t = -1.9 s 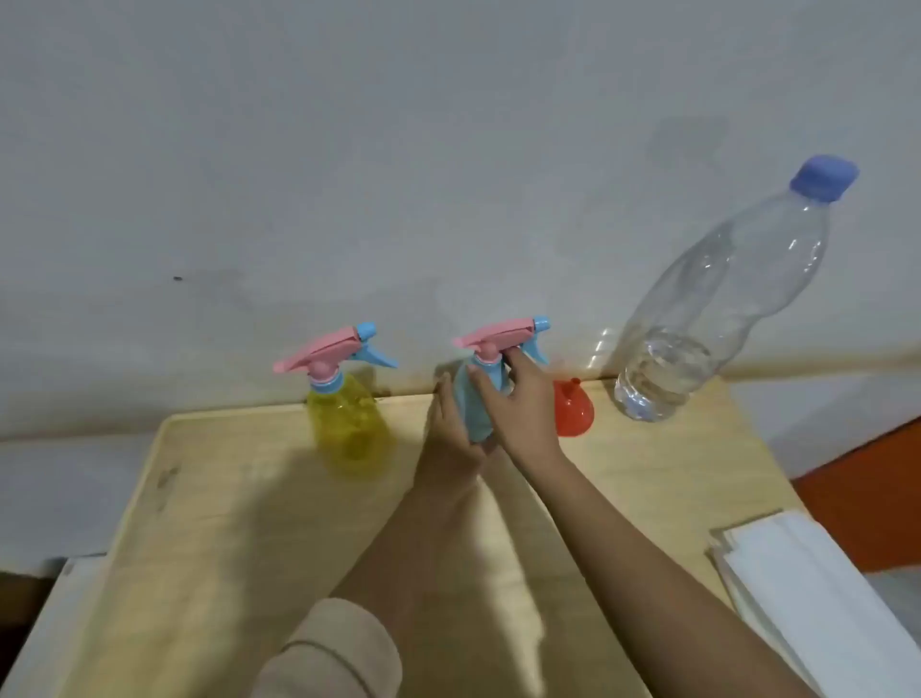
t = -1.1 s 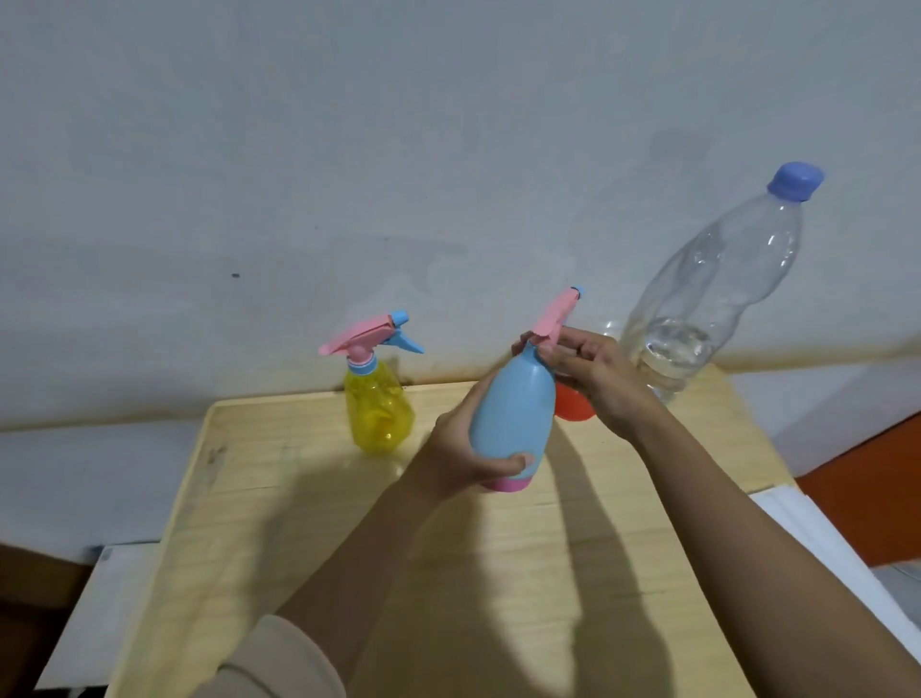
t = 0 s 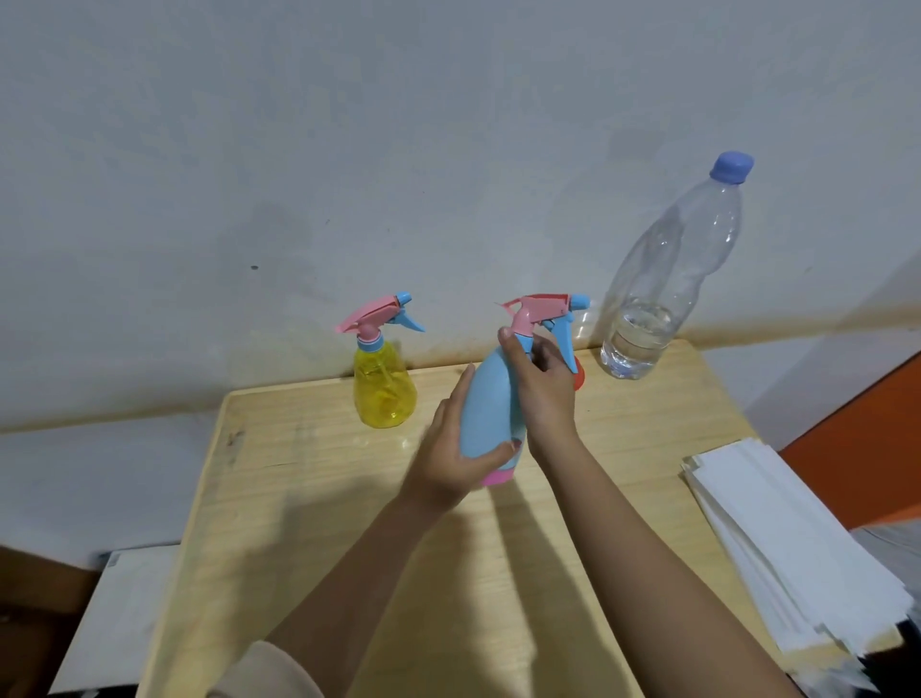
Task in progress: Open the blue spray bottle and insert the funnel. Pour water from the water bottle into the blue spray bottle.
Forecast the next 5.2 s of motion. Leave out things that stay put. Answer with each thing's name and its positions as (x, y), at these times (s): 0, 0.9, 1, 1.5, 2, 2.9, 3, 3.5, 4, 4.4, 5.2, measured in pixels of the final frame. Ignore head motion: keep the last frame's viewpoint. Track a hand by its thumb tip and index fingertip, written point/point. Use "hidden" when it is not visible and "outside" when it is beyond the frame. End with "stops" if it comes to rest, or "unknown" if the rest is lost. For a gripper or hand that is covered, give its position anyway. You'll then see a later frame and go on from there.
blue spray bottle body: (491, 412) (444, 423) (448, 427) (440, 444) (436, 446) (440, 444) (441, 444) (443, 437) (448, 440) (445, 445) (448, 438)
pink and blue spray nozzle: (541, 309) (588, 337) (564, 379) (508, 433) (499, 437) stops
red funnel: (578, 376) (578, 376) (578, 376) (578, 376) (578, 376) (551, 358) (549, 357) (493, 377) (454, 377) (426, 377) (443, 382)
left hand: (518, 442)/(474, 367) (475, 451)/(424, 386) (478, 457)/(427, 389) (469, 473)/(414, 412) (461, 460)/(412, 410) (468, 458)/(421, 405) (468, 458)/(422, 406) (464, 458)/(417, 404) (457, 457)/(428, 417) (462, 458)/(427, 419) (514, 442)/(470, 442)
right hand: (508, 329)/(507, 344) (557, 352)/(550, 363) (545, 393)/(541, 409) (501, 450)/(519, 464) (547, 406)/(560, 388) (528, 374)/(567, 349) (526, 375)/(564, 348) (477, 385)/(508, 358) (416, 394)/(441, 322) (395, 387)/(417, 336) (571, 368)/(574, 340)

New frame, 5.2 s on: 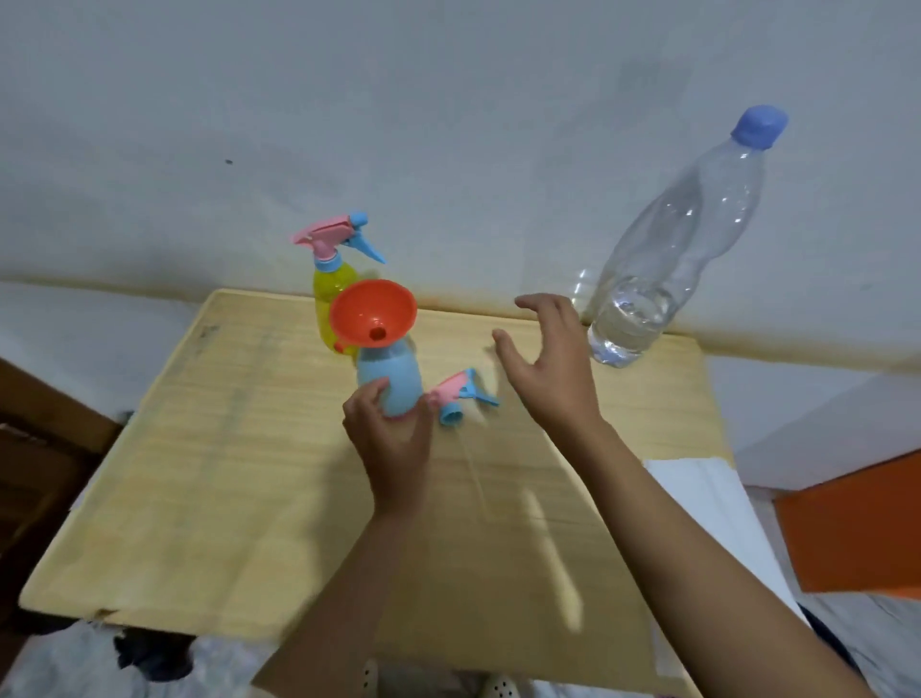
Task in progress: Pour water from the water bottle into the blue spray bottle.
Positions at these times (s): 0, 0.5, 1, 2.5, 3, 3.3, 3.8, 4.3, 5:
clear plastic water bottle: (676, 250) (677, 251) (664, 289) (595, 436) (599, 440) (595, 447) (596, 438) (599, 421) (600, 407)
blue bottle cap: (758, 127) (756, 125) (757, 159) (687, 321) (712, 330) (700, 328) (687, 265) (451, 515) (450, 530)
left hand: (431, 393)/(395, 383) (742, 222)/(691, 155) (723, 277)/(676, 191) (750, 345)/(689, 290) (735, 351)/(730, 307) (780, 351)/(693, 295) (703, 279)/(677, 236) (465, 515)/(449, 488) (679, 447)/(588, 329)
right hand: (506, 330)/(521, 302) (636, 283)/(693, 253) (615, 320)/(671, 299) (559, 410)/(675, 332) (567, 416)/(688, 343) (557, 422)/(679, 343) (554, 418)/(685, 343) (560, 438)/(663, 368) (535, 479)/(624, 401)

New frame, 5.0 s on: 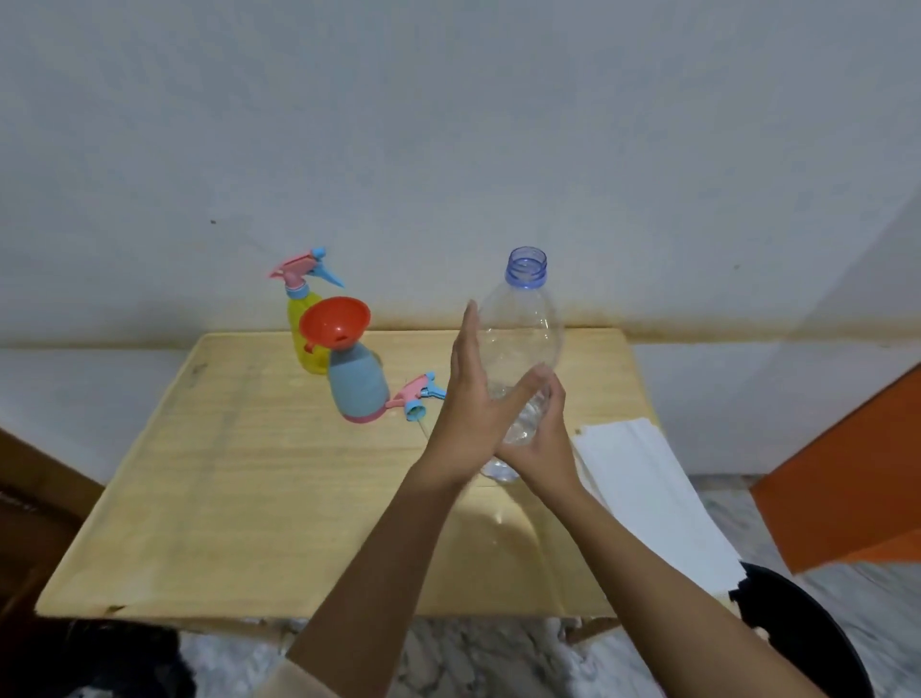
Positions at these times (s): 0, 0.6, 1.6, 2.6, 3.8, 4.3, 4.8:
clear plastic water bottle: (517, 367) (458, 381) (478, 401) (480, 387) (482, 392) (475, 411) (540, 365)
left hand: (547, 363)/(477, 292) (417, 329)/(364, 299) (381, 343)/(362, 340) (381, 342)/(372, 347) (384, 342)/(374, 347) (426, 330)/(381, 295) (571, 346)/(520, 269)
right hand: (474, 432)/(540, 365) (470, 437)/(482, 336) (471, 449)/(461, 338) (478, 436)/(461, 326) (474, 441)/(461, 331) (465, 469)/(488, 359) (501, 428)/(564, 351)

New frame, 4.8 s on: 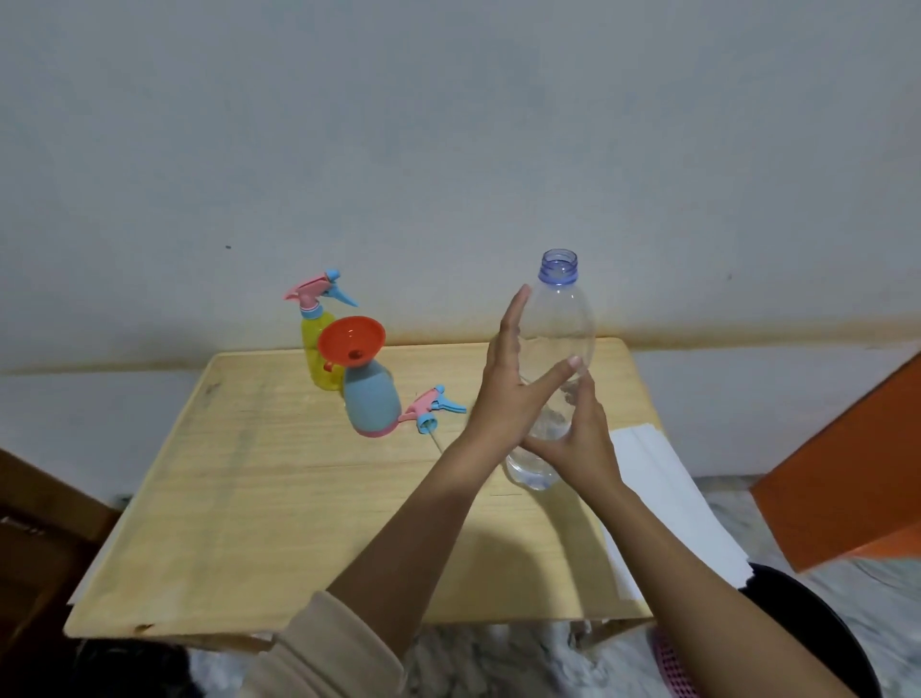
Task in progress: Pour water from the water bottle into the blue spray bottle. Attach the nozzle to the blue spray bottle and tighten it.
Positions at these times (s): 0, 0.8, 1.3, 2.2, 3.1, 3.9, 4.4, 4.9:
pink and blue spray nozzle: (424, 404) (424, 404) (424, 404) (424, 404) (424, 404) (423, 400) (420, 354) (387, 219)
red funnel: (351, 341) (351, 341) (351, 341) (337, 328) (447, 404) (419, 401) stops
left hand: (578, 357)/(528, 284) (589, 365)/(549, 286) (466, 391)/(458, 375) (357, 379)/(350, 365) (351, 385)/(347, 355) stops
right hand: (510, 435)/(569, 360) (528, 423)/(575, 356) (514, 442)/(522, 414) (314, 356)/(368, 306) (430, 411)/(499, 391) (410, 400)/(425, 390) (395, 362)/(404, 363) (344, 241)/(351, 230)

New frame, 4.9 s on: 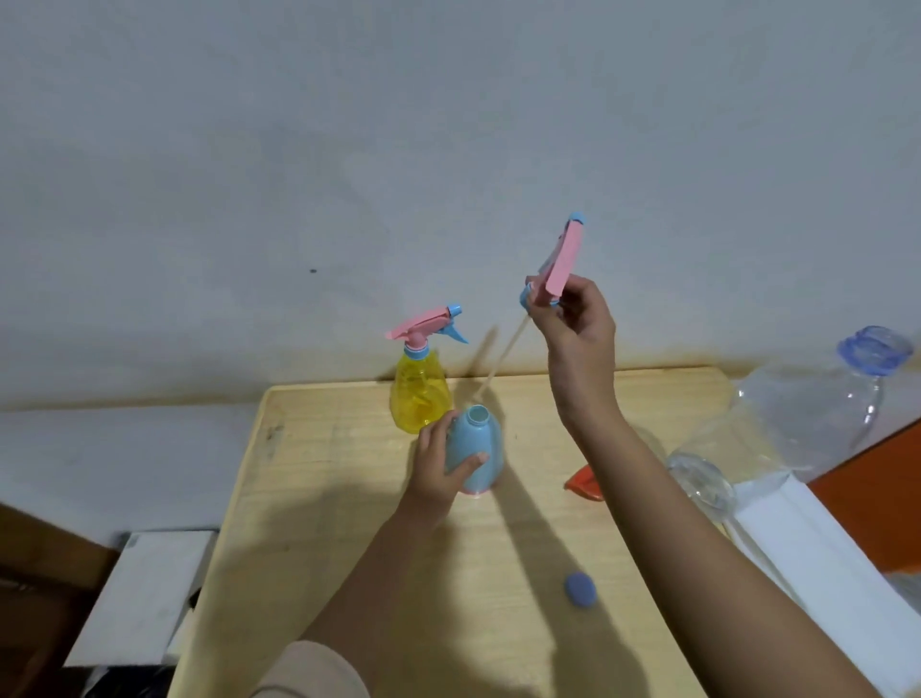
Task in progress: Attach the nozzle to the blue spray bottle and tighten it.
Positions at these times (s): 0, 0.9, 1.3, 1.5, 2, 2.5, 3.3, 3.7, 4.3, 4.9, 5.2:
blue spray bottle body: (473, 449) (474, 445) (482, 420) (487, 411) (496, 396) (521, 379) (526, 367) (531, 372) (545, 394) (556, 434) (587, 474)
pink and blue spray nozzle: (561, 263) (494, 377) (520, 333) (523, 320) (539, 295) (563, 266) (533, 238) (575, 252) (583, 265) (562, 306) (565, 320)
left hand: (485, 454)/(461, 412) (503, 480)/(461, 418) (503, 462)/(470, 384) (508, 453)/(475, 373) (515, 438)/(484, 351) (540, 425)/(502, 330) (547, 410)/(502, 312) (556, 414)/(510, 317) (562, 440)/(527, 329) (579, 470)/(513, 379) (612, 509)/(531, 409)
right hand: (528, 295)/(536, 281) (479, 408)/(475, 389) (509, 360)/(498, 349) (508, 350)/(504, 342) (521, 320)/(508, 318) (562, 292)/(528, 297) (536, 293)/(556, 271) (548, 282)/(548, 283) (571, 291)/(557, 291) (548, 346)/(541, 355) (562, 371)/(556, 380)

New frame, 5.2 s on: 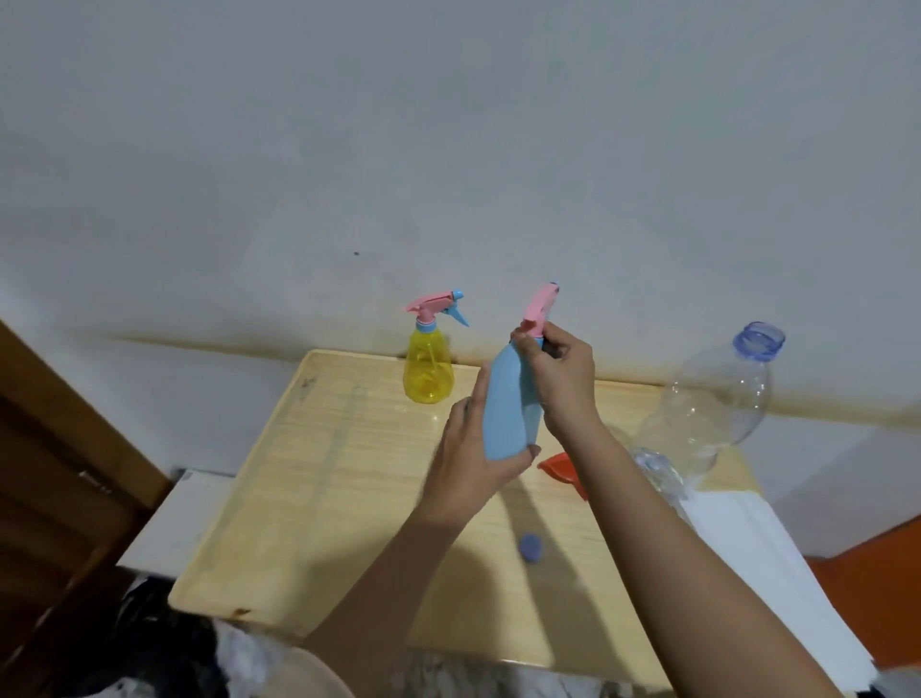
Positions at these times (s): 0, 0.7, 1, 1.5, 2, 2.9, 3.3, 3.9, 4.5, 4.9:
blue spray bottle body: (511, 403) (476, 483) (405, 511) (310, 637) (273, 679) (250, 696) (264, 694) (342, 571) (482, 409) (509, 364)
pink and blue spray nozzle: (540, 308) (498, 363) (450, 387) (347, 496) (298, 527) (284, 537) (290, 535) (366, 448) (500, 341) (525, 317)
left hand: (540, 448)/(486, 359) (511, 529)/(454, 435) (431, 561)/(386, 457) (256, 611)/(234, 622) (244, 629)/(230, 633) (219, 632)/(210, 638) (226, 628)/(205, 642) (335, 606)/(356, 522) (501, 419)/(499, 380) (522, 367)/(503, 352)
right hand: (515, 335)/(512, 343) (459, 356)/(491, 355) (429, 360)/(439, 381) (322, 498)/(335, 520) (276, 543)/(291, 552) (264, 552)/(256, 565) (262, 560)/(271, 563) (345, 458)/(357, 454) (481, 361)/(508, 345) (507, 325)/(538, 316)

